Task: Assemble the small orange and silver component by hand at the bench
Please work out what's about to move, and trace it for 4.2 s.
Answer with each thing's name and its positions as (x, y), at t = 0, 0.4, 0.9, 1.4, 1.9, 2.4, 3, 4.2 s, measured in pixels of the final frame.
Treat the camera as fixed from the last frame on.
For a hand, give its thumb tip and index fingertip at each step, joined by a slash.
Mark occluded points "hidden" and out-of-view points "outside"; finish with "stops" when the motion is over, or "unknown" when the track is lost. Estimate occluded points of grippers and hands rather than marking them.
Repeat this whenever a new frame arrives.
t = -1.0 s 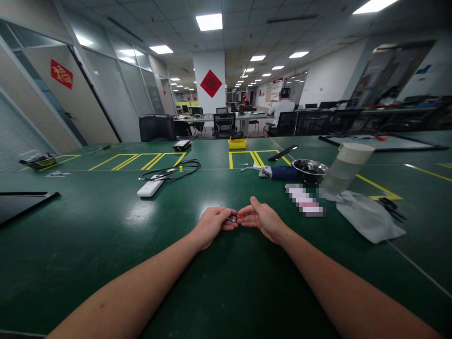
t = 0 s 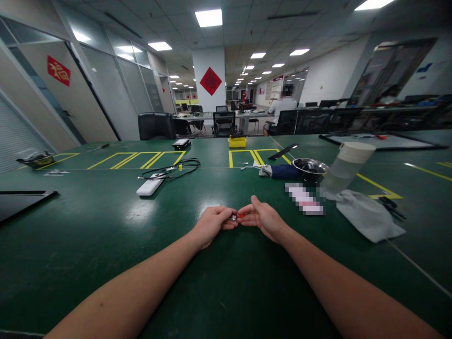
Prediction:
left hand: (234, 211)/(239, 213) (239, 222)/(238, 217) (236, 216)/(236, 214) (234, 210)/(237, 214) (234, 210)/(239, 215) (239, 223)/(240, 217) (231, 207)/(237, 213) (240, 222)/(240, 216)
right hand: (251, 197)/(240, 213) (239, 219)/(236, 218) (239, 212)/(237, 217) (248, 197)/(239, 215) (245, 200)/(239, 215) (240, 221)/(237, 218) (252, 196)/(240, 213) (240, 220)/(237, 217)

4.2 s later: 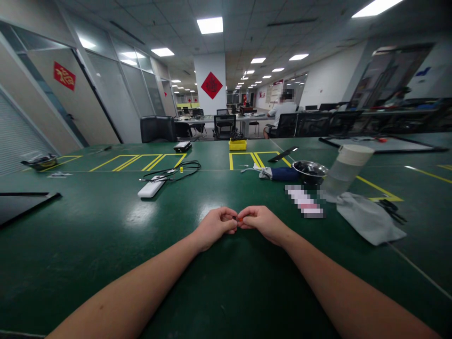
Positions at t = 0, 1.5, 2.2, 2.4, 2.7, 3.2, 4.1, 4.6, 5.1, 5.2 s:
left hand: (240, 224)/(240, 218) (222, 201)/(234, 213) (238, 223)/(239, 218) (238, 226)/(239, 220) (235, 213)/(237, 216) (228, 206)/(234, 213) (232, 210)/(235, 214) (239, 224)/(237, 218) stops
right hand: (241, 222)/(237, 219) (258, 194)/(243, 214) (241, 220)/(238, 218) (240, 223)/(237, 219) (240, 212)/(240, 217) (253, 198)/(241, 214) (244, 206)/(240, 214) (240, 222)/(238, 218) stops

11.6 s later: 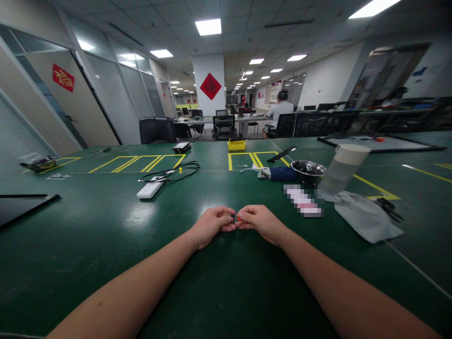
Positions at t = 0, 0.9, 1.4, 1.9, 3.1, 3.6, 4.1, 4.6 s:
left hand: (235, 220)/(237, 215) (225, 204)/(234, 213) (226, 205)/(235, 213) (234, 223)/(237, 219) (226, 208)/(233, 214) (230, 213)/(234, 216) (235, 220)/(237, 218) (234, 218)/(235, 217)
right hand: (237, 214)/(238, 218) (252, 196)/(241, 215) (247, 199)/(239, 216) (238, 221)/(236, 217) (254, 196)/(236, 213) (245, 202)/(235, 214) (237, 217)/(235, 217) (236, 215)/(235, 217)

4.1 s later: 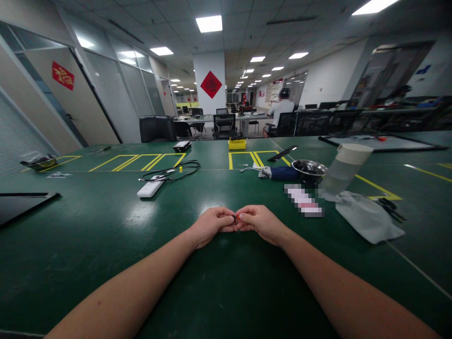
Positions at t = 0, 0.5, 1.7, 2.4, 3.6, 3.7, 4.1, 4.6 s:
left hand: (236, 219)/(238, 218) (235, 218)/(235, 217) (232, 216)/(235, 214) (233, 214)/(234, 215) (232, 211)/(232, 216) (232, 211)/(232, 216) (235, 219)/(237, 214) (236, 226)/(240, 219)

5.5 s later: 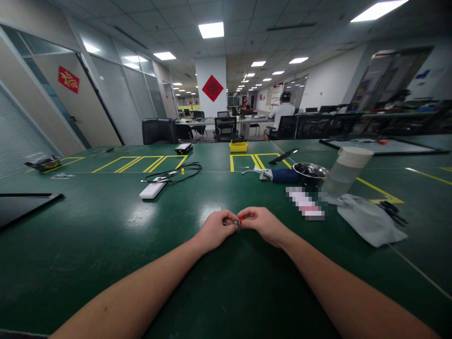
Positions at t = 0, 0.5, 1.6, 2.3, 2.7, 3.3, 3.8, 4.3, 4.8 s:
small silver metal part: (237, 223) (236, 221) (235, 221) (235, 222) (235, 221) (235, 221) (236, 222) (235, 214) (236, 219)
left hand: (238, 228)/(240, 224) (238, 226)/(240, 222) (235, 226)/(237, 220) (235, 226)/(238, 221) (236, 227)/(239, 221) (236, 227)/(239, 222) (238, 228)/(239, 223) (234, 220)/(240, 214) (237, 221)/(239, 218)

